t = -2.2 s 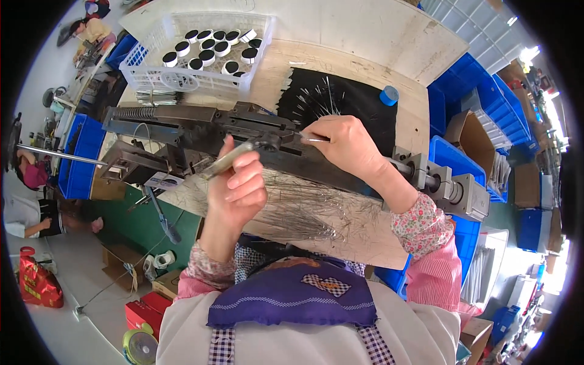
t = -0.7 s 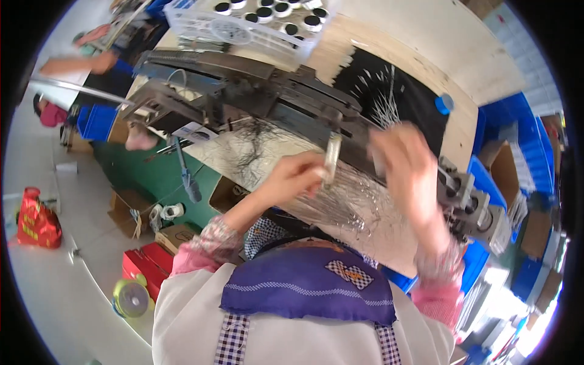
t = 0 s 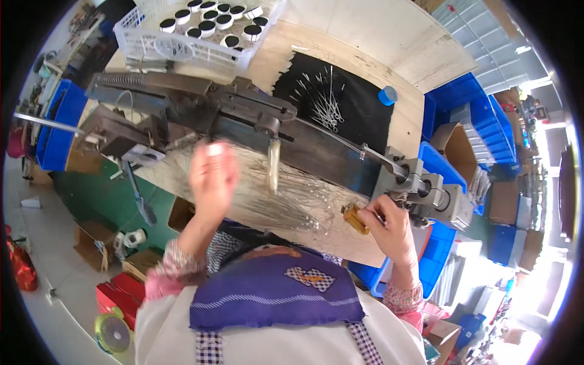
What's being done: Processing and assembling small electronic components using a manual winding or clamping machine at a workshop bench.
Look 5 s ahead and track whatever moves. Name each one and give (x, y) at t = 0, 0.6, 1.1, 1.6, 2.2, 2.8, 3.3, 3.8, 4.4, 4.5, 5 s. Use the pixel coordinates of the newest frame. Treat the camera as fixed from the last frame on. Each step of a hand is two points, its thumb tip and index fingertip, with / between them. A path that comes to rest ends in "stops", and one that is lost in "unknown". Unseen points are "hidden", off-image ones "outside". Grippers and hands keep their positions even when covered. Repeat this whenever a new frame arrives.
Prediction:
yellow bristle holder: (355, 219) (362, 118) (328, 126) (316, 125) (319, 125) (318, 125) (319, 128) (329, 151) stops
flat metal comb: (338, 129) (354, 105) (349, 105) (346, 117) (343, 134) (365, 118) hidden hidden hidden hidden hidden
pale clamp lever: (274, 165) (274, 165) (274, 165) (274, 165) (274, 165) (274, 165) (274, 165) (274, 165) (274, 165) (274, 165) (286, 169)
blue-handled lever: (142, 204) (142, 204) (142, 204) (142, 204) (142, 204) (142, 204) (142, 204) (142, 204) (136, 199) (139, 175) (143, 201)
wire brush stem: (330, 135) (330, 135) (330, 135) (330, 135) (330, 135) (330, 135) (330, 135) (330, 135) (330, 135) (330, 135) (343, 143)
bunch of black bristles: (214, 141) hidden hidden hidden (317, 125) (317, 125) (321, 125) (323, 130) hidden hidden hidden
left hand: (220, 146)/(235, 155) (325, 129)/(329, 146) (317, 126)/(338, 142) (276, 117)/(328, 124) (276, 116)/(325, 122) (264, 119)/(315, 122) (277, 112)/(317, 123) (300, 190)/(320, 167) (148, 204)/(118, 192) (188, 195)/(159, 168) (288, 190)/(292, 196)
right hand: (359, 211)/(371, 211) (375, 121)/(369, 105) (338, 121)/(330, 119) (342, 146)/(328, 121) (346, 132)/(340, 122) (370, 131)/(368, 111) (357, 166)/(355, 135) (330, 200)/(329, 194) (396, 198)/(396, 196) (396, 194)/(395, 193) (372, 151)/(367, 137)

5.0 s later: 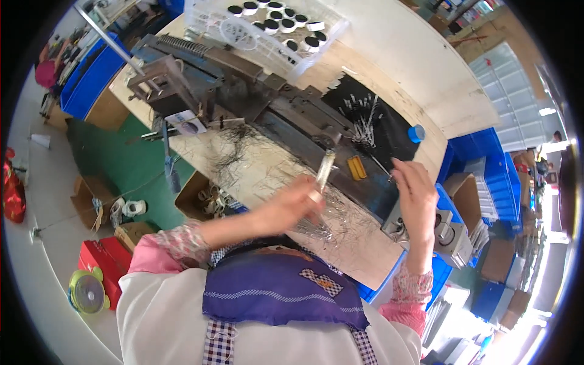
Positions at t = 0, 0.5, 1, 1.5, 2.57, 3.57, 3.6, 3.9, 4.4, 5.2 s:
yellow bristle holder: (357, 168) (357, 168) (357, 168) (357, 168) (357, 168) (389, 146) (377, 139) (365, 149) (360, 153) (355, 140)
flat metal comb: hidden (369, 172) (378, 169) (382, 172) (344, 194) (387, 133) (387, 134) (384, 137) (382, 148) (375, 149)
wire brush stem: (376, 162) (360, 152) hidden hidden hidden hidden hidden hidden hidden hidden
left hand: (318, 193)/(319, 201) (265, 149)/(275, 170) (223, 166)/(235, 169) (359, 163)/(353, 163) (240, 139)/(247, 154) (357, 147)/(360, 162) (357, 147)/(359, 162) (356, 147)/(360, 163) (352, 147)/(355, 164) (322, 125)/(363, 145)
right hand: (398, 175)/(396, 162) (379, 175)/(380, 164) (387, 169)/(386, 161) (383, 171)/(387, 166) (349, 180)/(352, 170) (403, 160)/(401, 151) (390, 152)/(388, 142) (375, 150)/(370, 141) (370, 151)/(365, 145) (373, 170)/(367, 141)

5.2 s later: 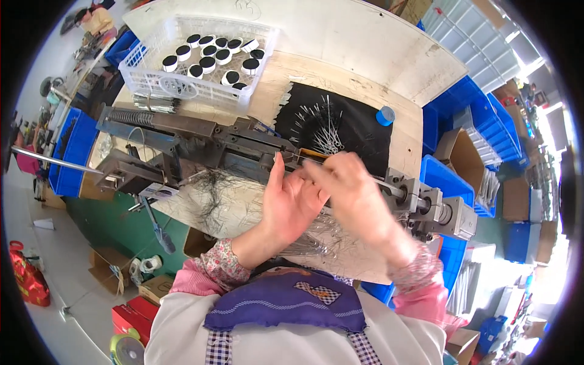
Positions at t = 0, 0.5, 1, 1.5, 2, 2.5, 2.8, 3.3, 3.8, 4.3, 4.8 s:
yellow bristle holder: (312, 156) (315, 158) (316, 158) (311, 155) (316, 154) (316, 170) (324, 216) stops
flat metal comb: (336, 157) (330, 161) (318, 146) (310, 162) (319, 202) (326, 232) (333, 237) (347, 246) (366, 259) (351, 201) (337, 154)
pale clamp lever: (281, 199) (281, 199) (281, 199) (281, 199) (281, 199) (281, 199) (281, 199) (281, 199) (281, 199) (298, 201) (228, 175)
blue-handled lever: (162, 235) (162, 235) (162, 235) (162, 235) (162, 235) (162, 235) (162, 235) (144, 238) (150, 243) stops
wire brush stem: (335, 169) (335, 169) (335, 169) (335, 169) (335, 169) (335, 169) (335, 169) (335, 169) (335, 169) (339, 175) (324, 145)
wire brush stem: hidden hidden hidden hidden hidden hidden hidden hidden (347, 248) (310, 199) hidden
bunch of black bristles: hidden (312, 160) (314, 160) (313, 158) (313, 155) (319, 161) hidden hidden hidden hidden (319, 142)
left hand: (274, 153)/(323, 157) (268, 157)/(317, 157) (265, 156)/(315, 153) (268, 157)/(317, 155) (264, 153)/(314, 153) (297, 176)/(316, 168) (285, 237)/(301, 203) (156, 247)/(128, 238) (340, 254)/(338, 235) (325, 209)/(328, 221) (247, 231)/(258, 226)
right hand: (338, 181)/(321, 155) (336, 162)/(331, 155) (331, 155)/(324, 146) (329, 164)/(319, 156) (346, 179)/(344, 152) (337, 235)/(333, 220) (324, 226)/(322, 219) (333, 227)/(339, 219) (380, 238)/(372, 233) (364, 178)/(357, 165) (345, 158)/(345, 155)

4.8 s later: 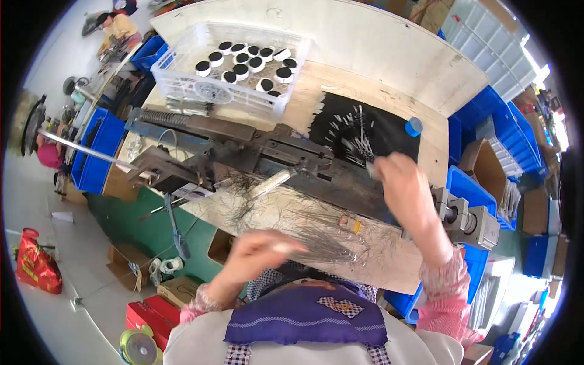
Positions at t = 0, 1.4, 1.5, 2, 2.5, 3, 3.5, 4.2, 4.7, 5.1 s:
yellow bristle holder: (350, 224) (350, 224) (350, 224) (350, 224) (350, 224) (350, 224) (350, 224) (350, 224) (350, 224) (369, 226)
flat metal comb: (373, 170) (357, 172) (356, 171) (353, 172) (345, 178) (357, 194) (345, 193) (351, 203) (362, 243) (366, 224)
pale clamp lever: (271, 183) (278, 192) (280, 191) (281, 196) (316, 207) (320, 211) stops
bunch of black bristles: hidden hidden hidden hidden hidden hidden hidden hidden (259, 187) (379, 189)
left hand: (285, 239)/(297, 235) (286, 159)/(294, 197) (292, 159)/(302, 193) (297, 164)/(312, 188) (328, 213)/(323, 212) (179, 220)/(165, 216) (231, 182)/(248, 189) (239, 181)/(250, 189) (259, 197)/(269, 210) (377, 194)/(375, 213)
right hand: (381, 175)/(381, 172) (352, 168)/(353, 167) (353, 167)/(353, 167) (355, 170)/(352, 168) (353, 179)/(347, 172) (357, 194)/(361, 186) (344, 200)/(342, 184) (352, 204)/(346, 188) (358, 245)/(363, 235) (348, 245)/(358, 231)

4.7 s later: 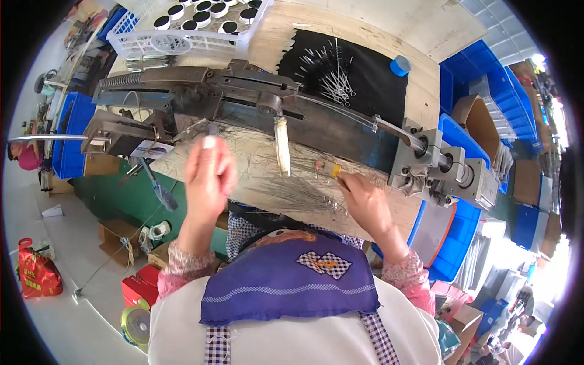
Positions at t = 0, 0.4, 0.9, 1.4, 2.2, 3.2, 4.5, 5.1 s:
yellow bristle holder: (328, 168) (349, 166) (384, 163) (320, 102) (320, 104) (319, 98) (327, 103) (319, 106)
flat metal comb: (342, 184) (344, 162) (345, 129) (345, 92) (345, 79) (315, 109) hidden (315, 104)
bunch of black bristles: (212, 130) (354, 119) hidden hidden (321, 106) hidden hidden hidden
left hand: (212, 140)/(225, 153) (352, 125)/(351, 147) (345, 110)/(348, 128) (323, 108)/(333, 122) (274, 95)/(328, 97) (276, 102)/(327, 101) (284, 101)/(329, 93) (283, 102)/(322, 98)
right hand: (337, 186)/(342, 175) (327, 187)/(337, 171) (392, 155)/(391, 147) (335, 102)/(328, 99) (357, 104)/(347, 77) (341, 109)/(333, 100) (354, 103)/(347, 92) (337, 111)/(328, 100)

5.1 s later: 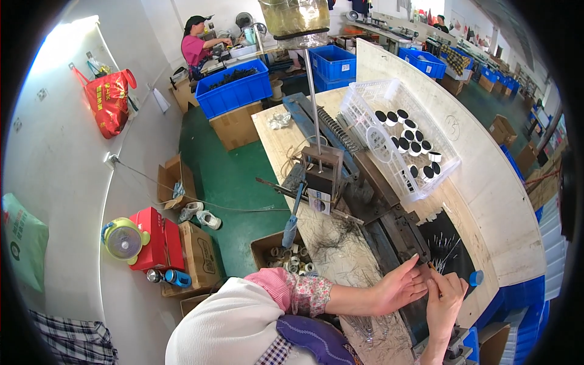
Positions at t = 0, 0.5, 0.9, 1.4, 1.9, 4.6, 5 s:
yellow bristle holder: (426, 273) (430, 269) (430, 272) (430, 271) (430, 269) (413, 297) (413, 297)
flat metal comb: (426, 271) (442, 266) (435, 271) (461, 272) hidden (454, 266) (440, 291)
wire brush stem: hidden hidden hidden (440, 291) hidden (455, 263) hidden
left hand: (414, 256)/(431, 270) (412, 248)/(432, 268) (413, 250)/(433, 270) (412, 250)/(431, 270) (418, 251)/(428, 273) (390, 317)/(377, 315) (424, 283)/(421, 281)
right hand: (433, 283)/(434, 274) (449, 276)/(450, 271) (439, 282)/(440, 277) (451, 285)/(458, 274) (428, 295)/(439, 274) (451, 280)/(455, 276) (441, 294)/(445, 290)

